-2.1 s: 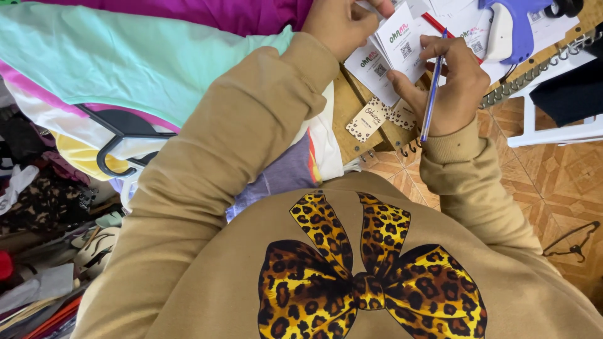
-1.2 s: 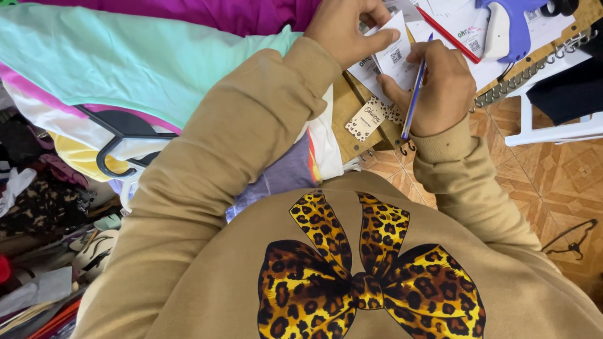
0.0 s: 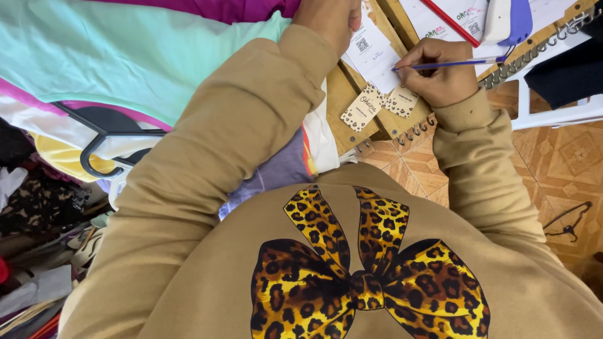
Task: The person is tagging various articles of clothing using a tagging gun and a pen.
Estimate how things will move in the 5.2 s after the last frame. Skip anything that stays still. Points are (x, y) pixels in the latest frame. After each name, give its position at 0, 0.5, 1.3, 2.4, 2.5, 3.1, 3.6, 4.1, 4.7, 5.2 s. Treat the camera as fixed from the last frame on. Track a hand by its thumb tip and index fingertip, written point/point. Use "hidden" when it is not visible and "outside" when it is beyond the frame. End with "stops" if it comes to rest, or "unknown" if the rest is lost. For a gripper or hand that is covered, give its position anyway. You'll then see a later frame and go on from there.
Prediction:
blue ballpoint pen: (449, 64) (447, 64) (447, 61) (452, 55) (461, 38) (423, 5) stops
red pen: (449, 21) (449, 21) (449, 21) (449, 21) (449, 21) outside outside (599, 11) outside (486, 69)
left hand: (343, 28)/(350, 31) (343, 28)/(350, 35) (340, 29)/(349, 36) (337, 31)/(348, 37) (334, 33)/(346, 39) (333, 39)/(344, 42) (338, 41)/(346, 44) (337, 41)/(347, 41) (332, 43)/(344, 45) (333, 42)/(344, 47)
right hand: (402, 71)/(401, 68) (402, 72)/(400, 69) (404, 69)/(402, 66) (410, 64)/(407, 58) (418, 48)/(417, 49) (459, 31)/(468, 22) (449, 59)/(451, 54) (423, 57)/(418, 60) (450, 67)/(443, 60) (405, 83)/(404, 80)

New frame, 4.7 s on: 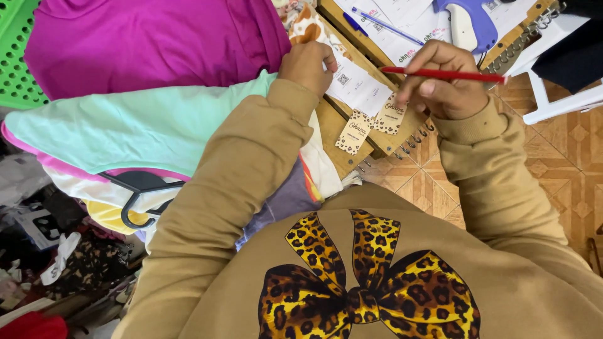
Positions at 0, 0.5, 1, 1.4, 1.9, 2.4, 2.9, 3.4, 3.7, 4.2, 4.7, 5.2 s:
red pen: (443, 74) (422, 85) (415, 89) (417, 87) (419, 86) (421, 84) (418, 85) (385, 84) (382, 86) (382, 86) (384, 86) (389, 83)
right hand: (424, 79)/(417, 74) (392, 97)/(391, 95) (389, 100)/(387, 97) (391, 97)/(389, 95) (391, 94)/(391, 93) (393, 92)/(394, 91) (395, 90)/(394, 90) (374, 89)/(373, 88) (371, 90)/(370, 88) (372, 89)/(371, 87) stops

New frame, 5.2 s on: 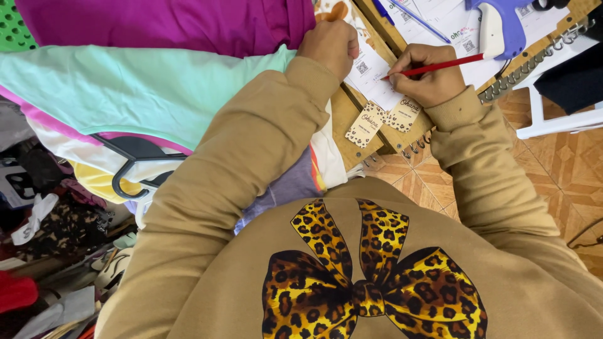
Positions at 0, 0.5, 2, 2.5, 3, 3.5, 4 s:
red pen: (434, 67) (437, 67) (452, 59) (430, 67) (414, 60) stops
white paper tag with QR code: (369, 75) (370, 76) (369, 40) (366, 66) stops
left hand: (339, 55)/(351, 61) (340, 55)/(351, 61) (355, 19)/(350, 2) (347, 44)/(339, 24) (346, 42)/(336, 22) (346, 44)/(335, 25) (346, 45)/(335, 28)
right hand: (395, 78)/(394, 76) (396, 78)/(396, 76) (406, 56)/(421, 44) (401, 69)/(390, 57) (380, 71)/(381, 69) stops

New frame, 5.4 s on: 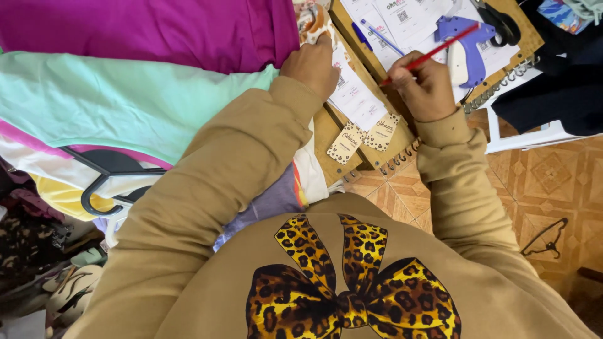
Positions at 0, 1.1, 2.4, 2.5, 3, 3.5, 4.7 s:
red pen: (429, 56) (374, 33) stops
purple and white tagging gun: (464, 45) (497, 30) (280, 17) outside outside outside outside
white paper tag with QR code: (349, 90) (345, 48) outside outside outside outside outside
magenta top on a black hanger: (155, 30) (155, 30) (155, 30) (155, 30) outside outside outside
left hand: (331, 68)/(324, 46) (331, 43)/(335, 30) outside outside outside outside outside
right hand: (392, 68)/(390, 73) (470, 43)/(510, 42) (276, 47)/(289, 41) (275, 31)/(274, 3) outside outside outside

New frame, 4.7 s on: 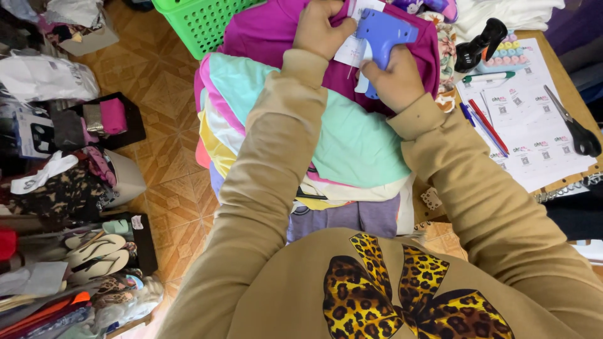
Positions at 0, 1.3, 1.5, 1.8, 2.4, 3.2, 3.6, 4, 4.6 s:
purple and white tagging gun: (383, 40) (601, 234) (591, 231) (596, 219) (595, 198) (562, 184) (495, 150) (461, 128) (455, 46)
white paper tag with QR code: (354, 40) (328, 116) (323, 129) hidden hidden hidden hidden hidden hidden
white paper tag with QR code: (534, 161) (534, 161) (534, 161) (534, 161) (534, 161) (498, 134) outside (519, 179) (458, 67)
magenta top on a black hanger: (330, 47) (319, 87) (318, 94) (311, 104) (333, 114) stops
right hand: (369, 63)/(377, 56) outside outside outside/(599, 190) (597, 215)/(573, 194) (548, 198)/(533, 179) (474, 173)/(470, 159) (440, 152)/(447, 160) (436, 69)/(433, 59)

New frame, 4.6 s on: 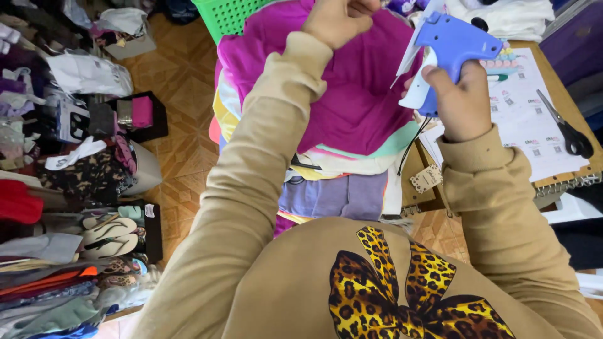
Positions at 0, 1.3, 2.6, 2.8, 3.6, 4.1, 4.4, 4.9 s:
purple and white tagging gun: (450, 52) (388, 43) (385, 31) (425, 22) (589, 216) (583, 191) (582, 192) (578, 198)
white paper tag with QR code: (416, 42) (364, 40) (358, 42) (361, 31) (354, 90) (350, 136) (334, 135) (334, 135)
magenta top on a black hanger: (287, 24) (289, 28) (292, 33) (291, 28) (344, 88) (365, 103) (342, 97) (342, 97)
left hand: (368, 23)/(373, 6) (351, 35)/(352, 29) (352, 28)/(353, 19) (351, 19)/(350, 11) (290, 52)/(298, 42) (344, 115)/(357, 115) (427, 170)/(416, 159) (420, 151)/(415, 125)
right hand: (432, 73)/(430, 63) (384, 59)/(386, 53) (375, 52)/(380, 44) (416, 38)/(422, 28) outside/(595, 187) (580, 202)/(559, 182) (568, 204)/(555, 190) (566, 208)/(553, 193)

